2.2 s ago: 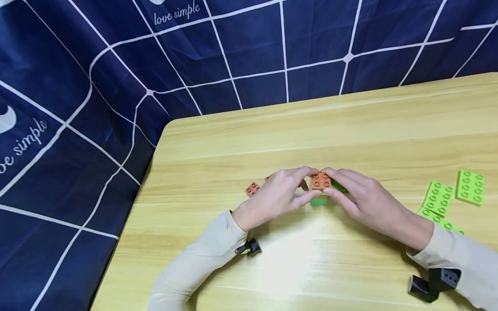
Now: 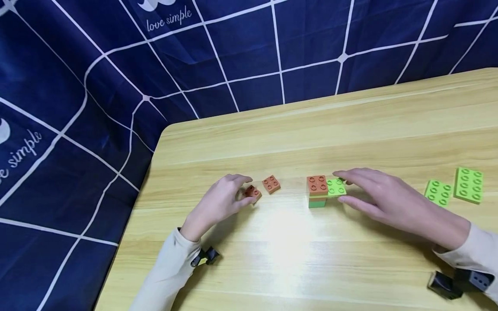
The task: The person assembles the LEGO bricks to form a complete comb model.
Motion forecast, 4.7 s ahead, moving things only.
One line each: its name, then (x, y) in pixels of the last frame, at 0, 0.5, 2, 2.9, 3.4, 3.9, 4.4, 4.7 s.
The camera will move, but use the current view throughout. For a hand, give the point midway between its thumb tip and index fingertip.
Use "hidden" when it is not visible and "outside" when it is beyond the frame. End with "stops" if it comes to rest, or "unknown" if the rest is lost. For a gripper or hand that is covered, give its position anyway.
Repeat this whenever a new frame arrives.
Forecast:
lime green 2x4 plate: (438, 194) (438, 194) (418, 188) (361, 173) (331, 181) (323, 183) (319, 184) (318, 183)
left hand: (263, 190) (274, 191) (325, 189) (321, 191) (322, 192) (322, 195) (322, 195) (321, 187)
right hand: (349, 187) (450, 186) (430, 187) (369, 175) (340, 182) (332, 185) stops

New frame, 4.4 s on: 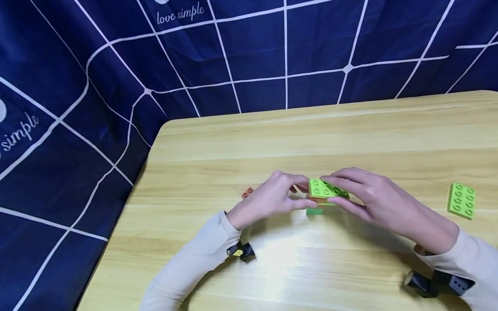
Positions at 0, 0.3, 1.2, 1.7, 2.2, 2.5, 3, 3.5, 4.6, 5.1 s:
left hand: (325, 201) (325, 192) (329, 190) (328, 185) stops

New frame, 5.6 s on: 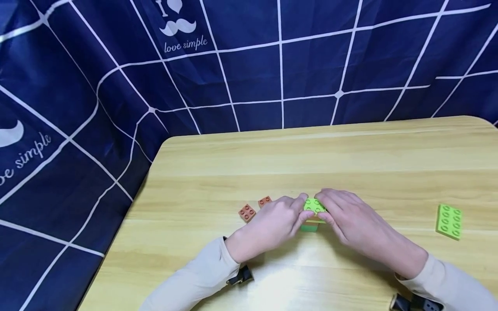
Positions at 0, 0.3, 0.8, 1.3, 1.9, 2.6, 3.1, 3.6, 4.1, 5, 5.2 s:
orange-brown 2x2 brick: (247, 213) (247, 213) (247, 213) (249, 215) (258, 216) (283, 202) (293, 196) (300, 198) (308, 200) (310, 197) (311, 197)
left hand: (318, 205) (317, 205) (310, 206) (257, 225) (263, 226) (291, 205) (302, 200) (310, 201) (317, 205) (317, 200) (317, 199)
right hand: (326, 208) (326, 208) (326, 206) (325, 202) (323, 205) (325, 205) (326, 207) (326, 207) (325, 203) (322, 198) (321, 198)

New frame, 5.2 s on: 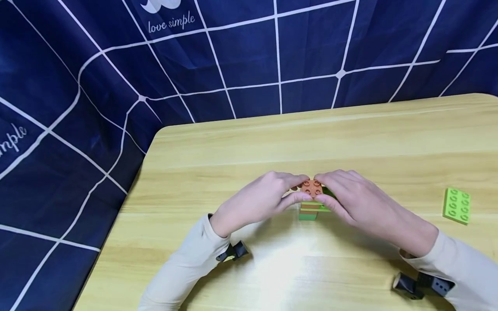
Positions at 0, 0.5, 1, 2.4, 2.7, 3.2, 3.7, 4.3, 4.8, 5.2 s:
lime green 2x4 plate: (457, 206) (457, 206) (457, 206) (459, 209) (458, 204) (458, 202) (459, 205) (456, 206) (451, 206) (426, 184)
right hand: (323, 189) (323, 187) (325, 191) (452, 199) (462, 194) (474, 193) (473, 199) (470, 205) (466, 203) (432, 181)

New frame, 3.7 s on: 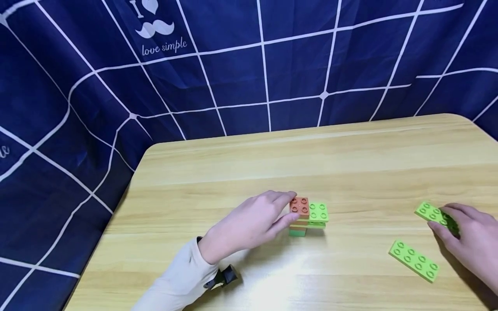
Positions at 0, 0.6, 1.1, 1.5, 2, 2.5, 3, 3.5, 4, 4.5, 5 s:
lime green 2x4 plate: (436, 216) (433, 217) (428, 216) (403, 196) (363, 185) (357, 184) (345, 188) (317, 201) (311, 201) (309, 200) (307, 199)
right hand: (447, 210) (446, 215) (441, 214) (409, 194) (368, 184) (365, 182) (352, 187) (325, 198) (318, 200) stops

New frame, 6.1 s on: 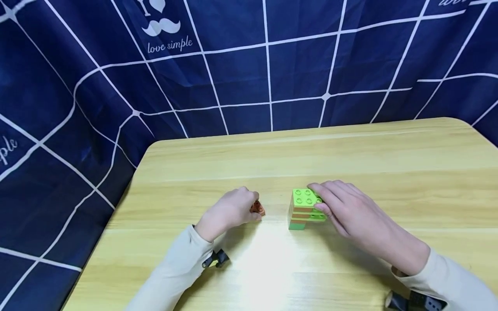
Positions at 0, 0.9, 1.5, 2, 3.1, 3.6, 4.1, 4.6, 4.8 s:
orange-brown 2x2 brick: (258, 208) (264, 192) (285, 189) (302, 191) (301, 188) stops
left hand: (264, 217) (275, 196) (297, 192) (313, 193) (308, 192) (304, 187) stops
right hand: (321, 197) (316, 195) (317, 188) (319, 183) (311, 188) (308, 186) stops

